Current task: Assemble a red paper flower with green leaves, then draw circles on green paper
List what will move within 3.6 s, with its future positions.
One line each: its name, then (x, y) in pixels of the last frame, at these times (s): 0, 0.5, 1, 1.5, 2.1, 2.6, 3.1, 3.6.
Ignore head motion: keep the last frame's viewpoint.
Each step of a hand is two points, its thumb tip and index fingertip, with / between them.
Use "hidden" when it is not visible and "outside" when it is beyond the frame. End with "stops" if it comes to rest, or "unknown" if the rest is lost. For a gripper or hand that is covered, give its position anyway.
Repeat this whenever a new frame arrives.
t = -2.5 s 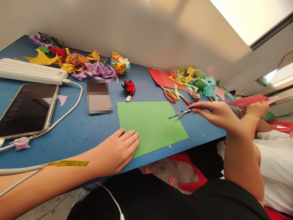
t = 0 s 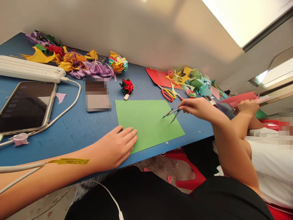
metal drawing compass: (172, 112) (174, 113) (176, 95) (168, 98) (160, 101) stops
small white eraser: (126, 97) (126, 97) (126, 97) (126, 97) (170, 109) (166, 115) (167, 116) (167, 113)
right hand: (181, 108)/(181, 110) (182, 109)/(183, 111) (180, 88)/(177, 93) (143, 94)/(139, 90) (170, 106)/(168, 107) (166, 114)/(165, 116) (166, 113)/(165, 116) (167, 112)/(165, 112)

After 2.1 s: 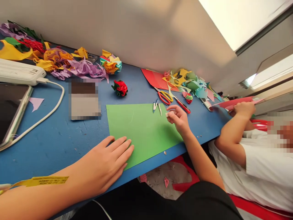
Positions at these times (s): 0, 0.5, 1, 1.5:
small white eraser: (167, 115) (163, 122) (164, 122) (165, 119)
right hand: (168, 112)/(165, 112) (163, 119)/(162, 122) (163, 118)/(161, 122) (164, 118)/(162, 117)

